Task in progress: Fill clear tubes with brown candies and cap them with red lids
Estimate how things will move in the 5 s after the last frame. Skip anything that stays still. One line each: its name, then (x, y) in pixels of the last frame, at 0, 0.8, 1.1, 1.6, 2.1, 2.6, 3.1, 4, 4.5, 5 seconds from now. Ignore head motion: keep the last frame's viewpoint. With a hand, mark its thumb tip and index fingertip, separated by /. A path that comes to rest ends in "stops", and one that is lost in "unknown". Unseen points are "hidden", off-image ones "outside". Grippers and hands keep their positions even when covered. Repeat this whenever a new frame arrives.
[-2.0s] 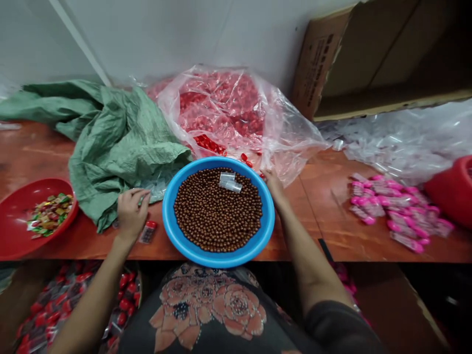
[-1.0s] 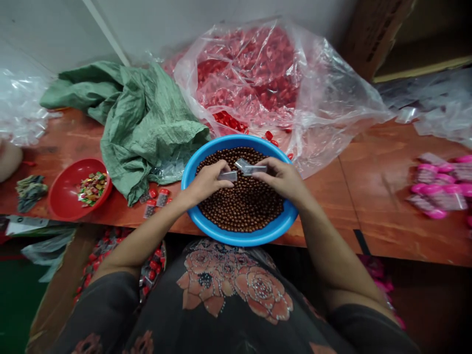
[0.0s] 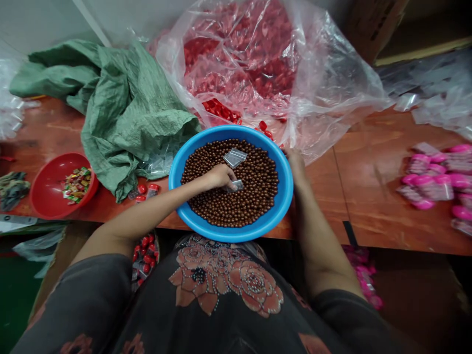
clear plastic tube: (237, 185) (250, 181) (240, 180) (242, 186) (254, 183) (247, 184) (229, 176) (207, 185) (211, 200) (208, 202)
red plastic lid: (292, 151) (309, 160) (309, 163) (311, 175) (308, 181) (287, 178) (272, 169) (216, 180) (213, 187) (219, 193)
left hand: (236, 190)/(237, 185) (246, 187)/(247, 179) (234, 187)/(238, 175) (239, 189)/(242, 185) (249, 186)/(252, 180) (242, 191)/(242, 178) (229, 189)/(235, 171) (213, 193)/(221, 178) (207, 171)/(225, 175) (207, 183)/(224, 176)

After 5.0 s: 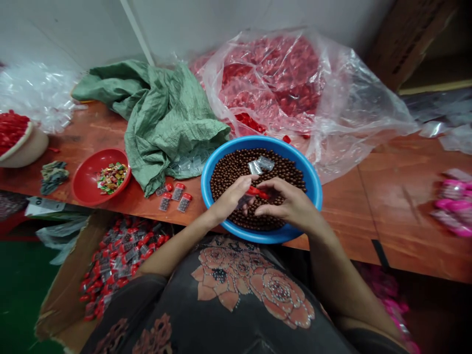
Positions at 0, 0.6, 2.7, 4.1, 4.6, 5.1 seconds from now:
clear plastic tube: (246, 200) (249, 203) hidden (173, 206) stops
clear plastic tube: (255, 168) (255, 168) (248, 179) (275, 185) (262, 178) (253, 189)
red plastic lid: (257, 192) (255, 192) hidden (176, 199) stops
red plastic lid: hidden hidden (297, 144) (314, 180) (291, 167) (276, 168)
left hand: (250, 180)/(260, 177) (253, 183)/(258, 177) (250, 184)/(251, 179) (272, 195)/(273, 183) (263, 192)/(267, 178) (250, 181)/(259, 185)
right hand: (252, 211)/(256, 188) (241, 213)/(249, 186) (300, 146)/(302, 137) (322, 183)/(321, 173) (294, 175)/(291, 164) (282, 174)/(278, 161)

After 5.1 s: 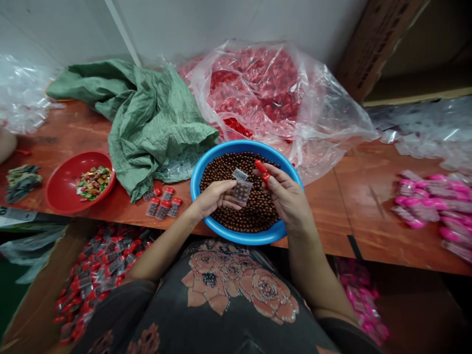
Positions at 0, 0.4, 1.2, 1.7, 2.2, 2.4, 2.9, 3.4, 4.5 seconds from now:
clear plastic tube: (242, 192) (245, 195) (239, 194) (242, 202) (244, 207) (239, 207) (236, 207) (237, 214) hidden
red plastic lid: (263, 171) (257, 175) (237, 179) (240, 188) (239, 191) (239, 192) (239, 196) (236, 203) hidden
left hand: (239, 184)/(247, 188) (248, 198)/(250, 192) (245, 196)/(249, 187) (229, 175)/(257, 191) (230, 184)/(260, 196) (231, 177)/(254, 186) (239, 179)/(247, 198) (232, 188)/(244, 184) (103, 256)/(99, 249)
right hand: (268, 177)/(264, 164) (260, 185)/(260, 169) (239, 202)/(244, 174) (239, 208)/(242, 181) (239, 214)/(258, 180) (237, 215)/(251, 187) (234, 213)/(238, 186) (227, 221)/(228, 192) (154, 250)/(139, 240)

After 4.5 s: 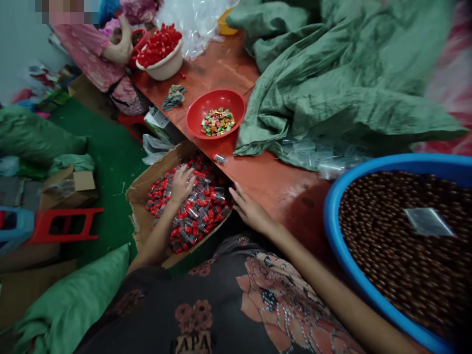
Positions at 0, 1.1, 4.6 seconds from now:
clear plastic tube: (428, 221) (428, 221) outside
left hand: (196, 178)/(195, 171) (206, 181)/(200, 171) outside
right hand: (235, 205)/(229, 188) (250, 206)/(239, 203) outside

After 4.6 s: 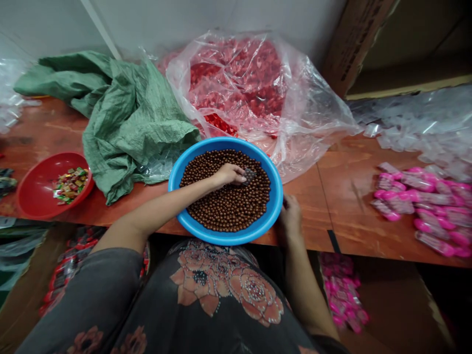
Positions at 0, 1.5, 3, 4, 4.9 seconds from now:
clear plastic tube: (248, 175) (226, 188) (222, 203) (219, 209) hidden
red plastic lid: hidden (259, 173) (230, 193) (221, 198) hidden
left hand: (249, 182)/(248, 177) (225, 193)/(233, 184) (222, 180)/(235, 179) (217, 182)/(221, 174) (112, 227)/(119, 225)
right hand: (278, 197)/(278, 190) (264, 169)/(271, 164) (222, 215)/(226, 185) (211, 215)/(217, 193) (198, 193)/(186, 181)

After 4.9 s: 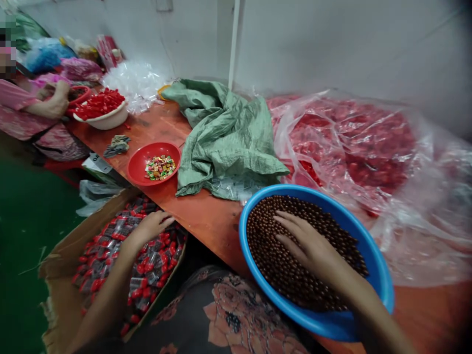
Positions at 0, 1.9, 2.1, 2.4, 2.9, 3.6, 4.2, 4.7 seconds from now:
bunch of clear tubes: hidden hidden hidden (297, 213) (298, 234) stops
green woven sack: (221, 138) (221, 138) (221, 138) (221, 138) (227, 130) (225, 126) (232, 127) (232, 127)

